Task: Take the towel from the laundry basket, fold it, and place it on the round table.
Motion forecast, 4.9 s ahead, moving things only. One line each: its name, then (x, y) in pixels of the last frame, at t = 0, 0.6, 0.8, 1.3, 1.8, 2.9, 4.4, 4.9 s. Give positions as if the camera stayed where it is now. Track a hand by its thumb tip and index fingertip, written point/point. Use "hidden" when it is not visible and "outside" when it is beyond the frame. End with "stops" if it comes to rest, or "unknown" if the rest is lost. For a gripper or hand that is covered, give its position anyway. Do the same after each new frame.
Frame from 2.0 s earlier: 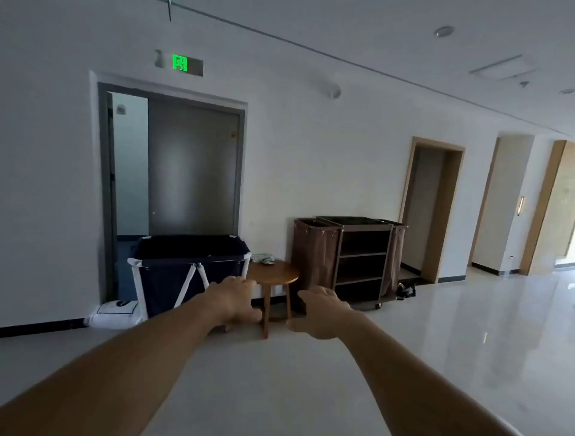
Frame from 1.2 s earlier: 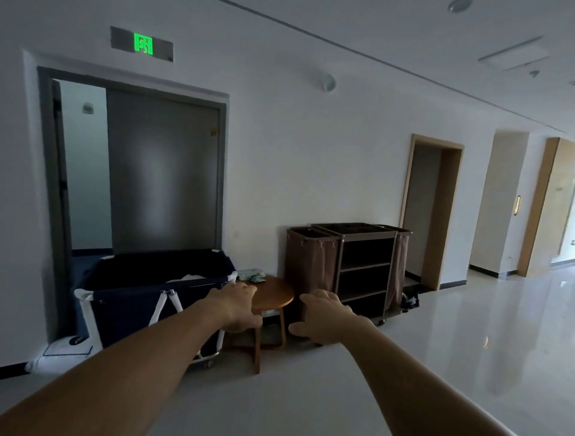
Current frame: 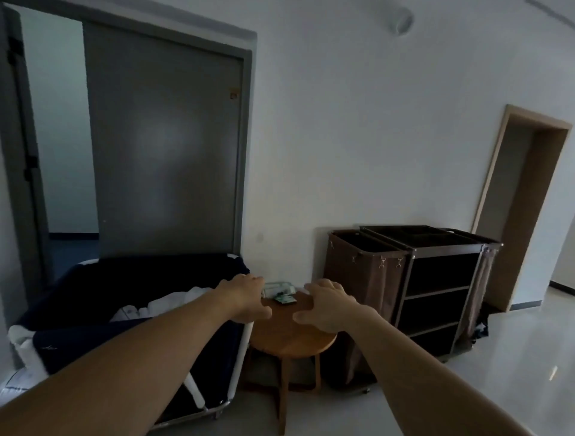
white towel: (180, 300) (180, 300) (180, 300) (180, 300) (180, 300) (198, 331) (227, 237) (266, 217)
left hand: (272, 309)/(263, 281) (249, 256)/(242, 239) (238, 244)/(234, 230) (225, 244)/(220, 234) (214, 256)/(205, 249) (195, 313)/(188, 304) (225, 229)/(220, 221) (266, 214)/(262, 208)
right hand: (293, 315)/(302, 282) (263, 258)/(268, 242) (251, 247)/(258, 235) (233, 246)/(239, 236) (221, 256)/(223, 249) (209, 318)/(212, 306) (231, 233)/(231, 226) (274, 215)/(275, 207)

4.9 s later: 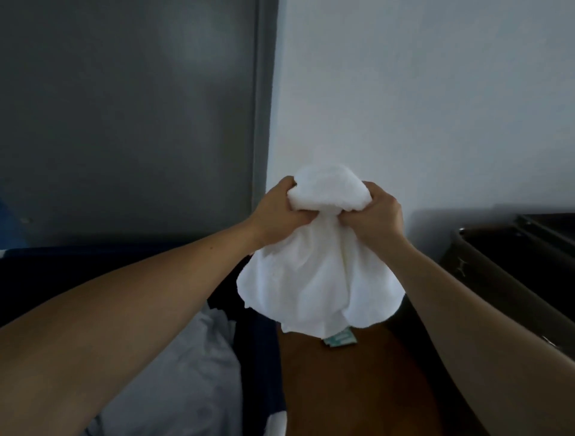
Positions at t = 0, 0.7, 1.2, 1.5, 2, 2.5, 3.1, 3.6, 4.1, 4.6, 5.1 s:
white towel: (320, 265) (415, 385) (429, 383) (428, 381) (479, 393) (462, 375) (476, 398) (456, 370) (477, 394) (477, 382) (490, 367)
left hand: (314, 212)/(305, 188) (376, 332)/(374, 334) (399, 330)/(398, 319) (409, 306)/(414, 301) (460, 335)/(448, 307) (417, 263)/(409, 266) (431, 321)/(424, 297) (388, 298)/(383, 292) (418, 280)/(420, 289) (412, 255)/(408, 260) (463, 243)/(454, 251)
right hand: (339, 215)/(345, 188) (400, 325)/(399, 314) (427, 325)/(417, 310) (427, 359)/(415, 335) (432, 277)/(434, 286) (427, 320)/(420, 301) (445, 325)/(450, 309) (462, 299)/(478, 299) (447, 298)/(459, 295) (450, 282)/(458, 276) (447, 282)/(452, 273)

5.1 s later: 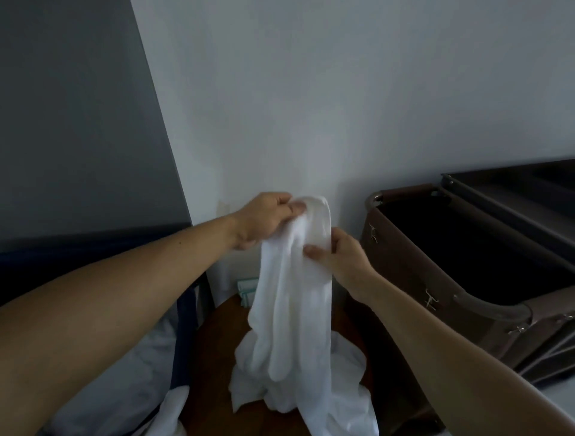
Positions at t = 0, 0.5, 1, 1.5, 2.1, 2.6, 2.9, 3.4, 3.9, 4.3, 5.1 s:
white towel: (296, 324) (302, 309) (294, 274) (304, 305) (289, 291) (270, 271) (278, 261) (271, 274) (283, 290) (272, 260) (294, 289)
left hand: (305, 207)/(300, 216) (313, 216)/(309, 215) (267, 111)/(269, 120) (298, 214)/(297, 213) (261, 230)/(268, 226) (280, 182)/(271, 190) (241, 174)/(231, 178) (276, 180)/(272, 187) (292, 226)/(289, 207) (260, 147)/(264, 162) (290, 197)/(288, 206)
right hand: (303, 247)/(311, 238) (315, 198)/(316, 213) (317, 239)/(320, 246) (292, 203)/(308, 203) (300, 181)/(303, 189) (289, 208)/(295, 206) (322, 196)/(324, 200) (291, 218)/(299, 225) (288, 203)/(303, 215) (318, 215)/(317, 219) (324, 229)/(329, 237)

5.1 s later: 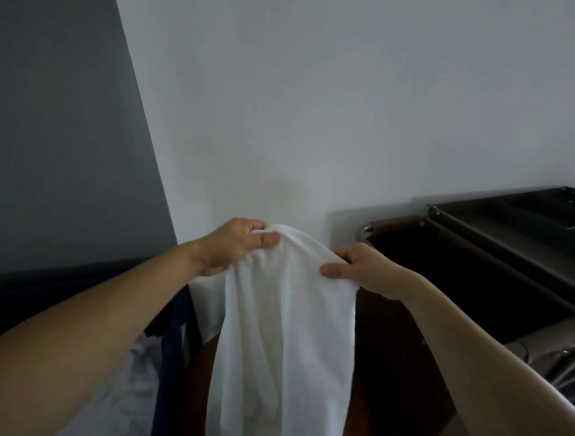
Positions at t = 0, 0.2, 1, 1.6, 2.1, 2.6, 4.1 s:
white towel: (286, 333) (278, 319) (267, 357) (271, 357) (266, 363) (267, 352) (263, 314)
left hand: (281, 236)/(279, 245) (251, 224)/(255, 234) (279, 241)/(257, 260) (275, 243)/(278, 256) (277, 259)/(285, 267) (273, 240)/(281, 247) (264, 162)/(267, 172)
right hand: (316, 267)/(321, 275) (346, 265)/(351, 279) (323, 293)/(306, 270) (292, 262)/(293, 260) (280, 265)/(288, 275) (284, 257)/(291, 247) (302, 247)/(300, 254)

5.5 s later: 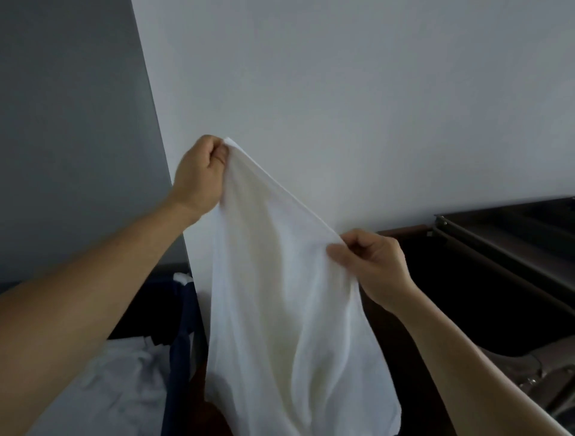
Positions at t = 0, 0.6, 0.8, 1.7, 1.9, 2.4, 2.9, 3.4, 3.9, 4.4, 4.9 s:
white towel: (287, 310) (272, 325) (274, 324) (285, 356) (281, 361) (273, 335) (270, 340) (268, 340) (276, 361) (300, 382) (300, 391)
left hand: (224, 142)/(229, 152) (226, 161)/(231, 169) (220, 163)/(226, 172) (280, 248)/(286, 240) (298, 266)/(294, 267) (256, 227)/(251, 234) (235, 224)/(229, 229) (220, 227)/(213, 233) (226, 243)/(215, 263) (312, 275)/(307, 283) (316, 286)/(307, 298)
right hand: (327, 249)/(332, 256) (327, 303)/(329, 316) (329, 302)/(329, 308) (300, 259)/(303, 265) (291, 263)/(293, 267) (330, 295)/(331, 295) (363, 321)/(362, 327) (384, 330)/(382, 330) (389, 323)/(383, 332) (331, 285)/(327, 296) (330, 292)/(323, 297)

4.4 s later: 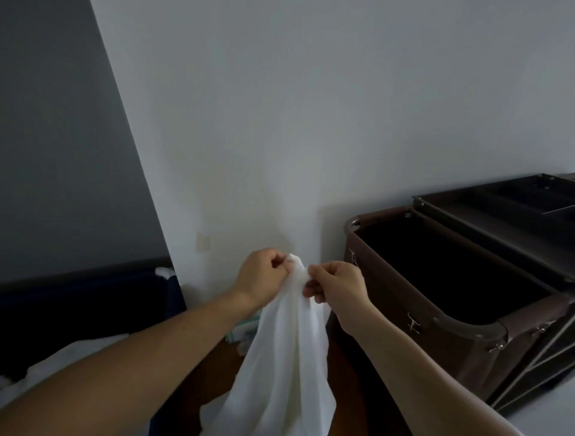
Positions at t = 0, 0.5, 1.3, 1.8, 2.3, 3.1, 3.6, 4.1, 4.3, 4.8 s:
white towel: (283, 364) (283, 372) (272, 302) (275, 285) (252, 304) (242, 308) (231, 316) (235, 320) stops
left hand: (292, 260)/(288, 268) (295, 270)/(287, 283) (264, 171)/(273, 167) (242, 137)/(248, 136) (222, 153)/(223, 158) (182, 178)/(188, 173) (174, 193)/(177, 190) (179, 199)/(182, 195) (181, 202)/(185, 200) (182, 200)/(188, 196)
right hand: (311, 269)/(307, 279) (310, 275)/(303, 281) (300, 252)/(312, 215) (320, 299)/(323, 288) (307, 323)/(300, 290) (308, 314)/(310, 289) (311, 318)/(313, 306) (318, 324)/(329, 315) (318, 328)/(328, 323) (322, 332)/(324, 330)

